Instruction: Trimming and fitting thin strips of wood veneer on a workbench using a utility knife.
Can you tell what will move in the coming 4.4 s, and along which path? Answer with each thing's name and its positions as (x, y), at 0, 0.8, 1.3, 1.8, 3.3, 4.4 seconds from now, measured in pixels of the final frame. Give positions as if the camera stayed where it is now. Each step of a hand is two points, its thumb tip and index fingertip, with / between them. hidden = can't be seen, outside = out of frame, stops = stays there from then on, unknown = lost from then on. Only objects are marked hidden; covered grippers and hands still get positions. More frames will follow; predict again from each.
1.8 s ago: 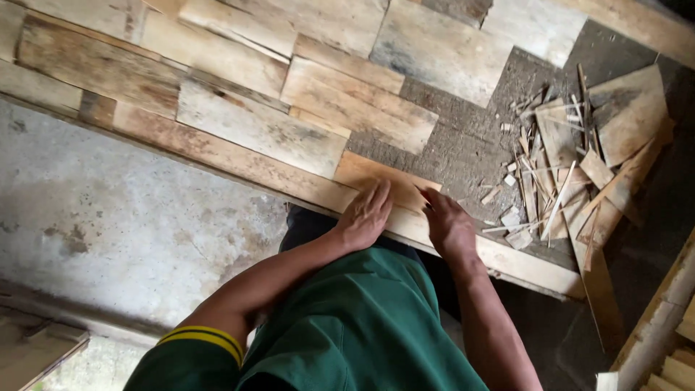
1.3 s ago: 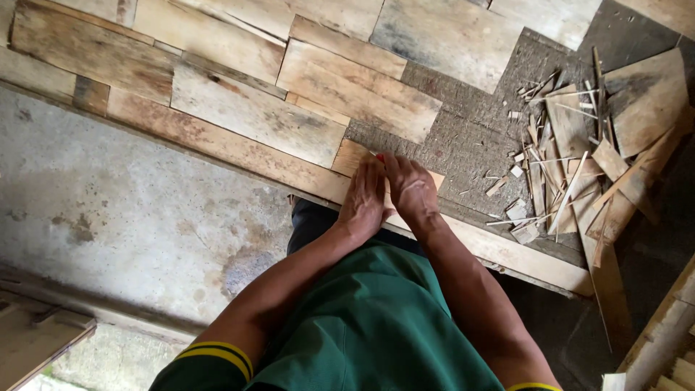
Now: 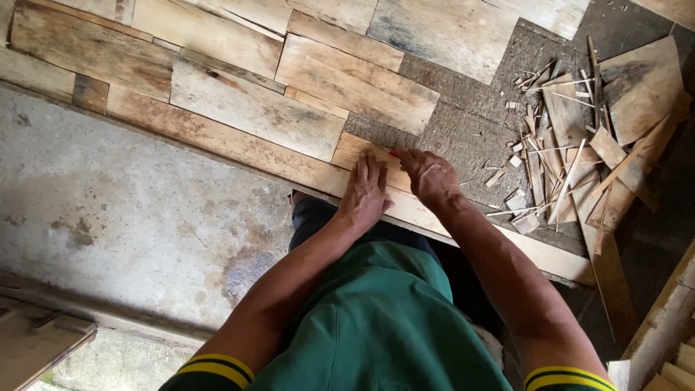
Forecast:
red utility knife: (395, 154) (409, 160) (417, 160) (425, 163) (493, 172) (438, 141)
left hand: (394, 201)/(382, 159) (393, 196)/(381, 158) (392, 195)/(381, 157) (391, 195)/(382, 158) (390, 192)/(383, 155) (391, 186)/(380, 148)
right hand: (409, 161)/(397, 146) (421, 166)/(407, 157) (435, 182)/(418, 158) (439, 176)/(427, 163) (485, 186)/(492, 171) (443, 146)/(439, 131)

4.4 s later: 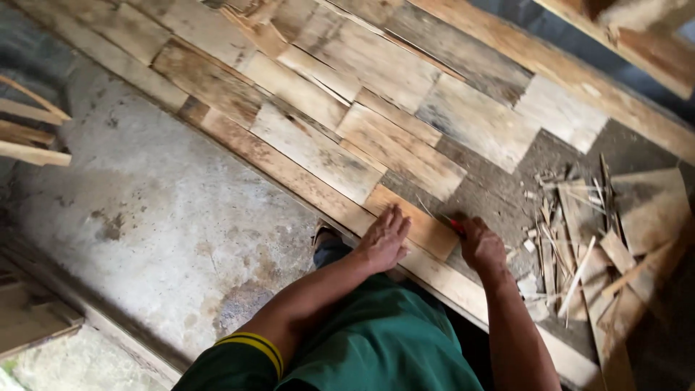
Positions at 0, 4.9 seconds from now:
red utility knife: (456, 226) (508, 250)
left hand: (408, 252)/(407, 217) outside
right hand: (459, 231)/(458, 218) (509, 262)/(504, 274)

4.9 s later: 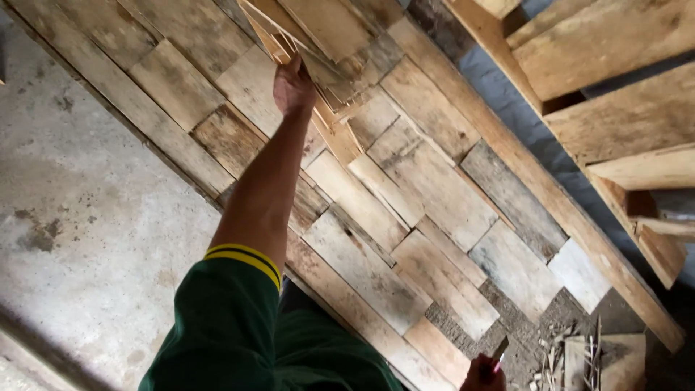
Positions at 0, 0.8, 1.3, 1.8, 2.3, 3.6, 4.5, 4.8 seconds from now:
red utility knife: (495, 361) (488, 358) (474, 342) (500, 387) outside outside outside outside
pale yellowish veneer strip: hidden (237, 70) (348, 147) (454, 325) outside outside outside outside
left hand: (300, 62)/(297, 52) (231, 75)/(222, 60) (333, 164)/(315, 134) (431, 316)/(424, 306) (430, 372)/(429, 367) (466, 379)/(462, 363) outside outside/(489, 386)
right hand: (495, 372)/(490, 385) (472, 354)/(477, 351) (452, 332)/(455, 332) (477, 374)/(480, 379) outside outside outside outside

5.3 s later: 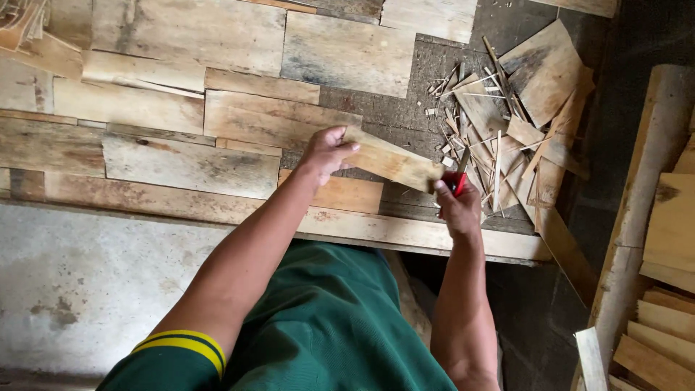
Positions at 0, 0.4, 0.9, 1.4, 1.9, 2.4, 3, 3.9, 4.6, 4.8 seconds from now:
red utility knife: (459, 181) (425, 172) (424, 176) (398, 180) (407, 156) (396, 156) stops
pale yellowish veneer strip: (392, 161) (359, 161) (353, 182) (361, 144) (337, 157) stops
left hand: (357, 146)/(353, 129) (320, 148)/(320, 147) (313, 200)/(317, 180) (364, 201)/(362, 187) (298, 158)/(292, 153) (289, 167)/(287, 165) (305, 209)/(307, 188) (315, 204)/(307, 177) stops
right hand: (435, 181)/(435, 180) (402, 173)/(404, 172) (405, 166)/(401, 168) (377, 187)/(377, 178) (388, 163)/(393, 155) (379, 167)/(380, 164) stops

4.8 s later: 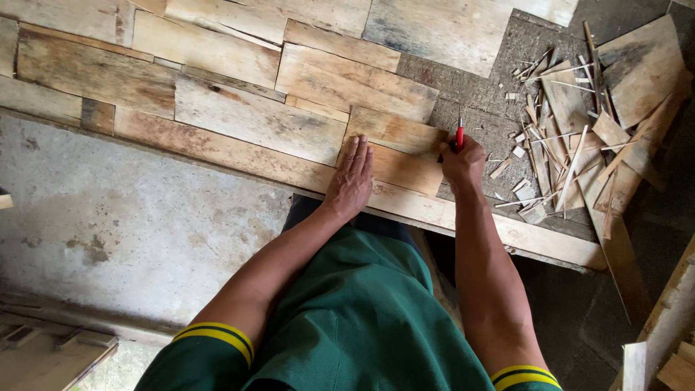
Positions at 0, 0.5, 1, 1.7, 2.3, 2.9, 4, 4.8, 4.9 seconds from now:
red utility knife: (459, 135) (501, 195) (472, 151) (461, 145) (460, 144) (514, 130) (500, 151) (489, 137) (494, 136)
pale yellowish veneer strip: (397, 131) (459, 140) (406, 141) (401, 137) (400, 137) (459, 158) (495, 146) stops
left hand: (372, 177)/(368, 146) (434, 171)/(430, 157) (381, 192)/(389, 171) (391, 189)/(380, 147) (390, 187)/(379, 145) (433, 161)/(437, 143) (460, 165)/(483, 132) (457, 176)/(481, 134) (458, 174)/(481, 134)
right hand: (442, 145)/(446, 143) (478, 186)/(481, 187) (454, 156)/(457, 156) (446, 152)/(452, 153) (443, 151)/(449, 148) (496, 145)/(498, 142) (499, 166)/(511, 141) (490, 148)/(491, 134) (496, 149)/(499, 129)

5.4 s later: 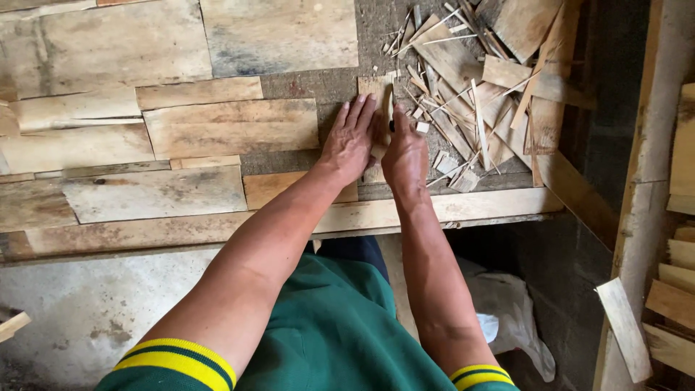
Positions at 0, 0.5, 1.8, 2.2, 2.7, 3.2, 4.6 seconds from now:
red utility knife: (391, 117) (392, 131) (429, 130) (414, 110) (434, 122) (439, 135) (342, 125)
pale yellowish veneer strip: (376, 130) (376, 130) (376, 130) (376, 130) (376, 130) (376, 130) (296, 142)
left hand: (374, 159)/(378, 108) (371, 147)/(378, 110) (363, 150)/(380, 114) (368, 143)/(372, 132) (362, 127)/(360, 139) (348, 139)/(351, 126) (277, 209)/(268, 186)
right hand: (400, 136)/(397, 108) (395, 148)/(396, 117) (434, 147)/(435, 115) (422, 116)/(412, 89) (433, 145)/(417, 122) (417, 147)/(416, 143) (334, 172)/(322, 141)

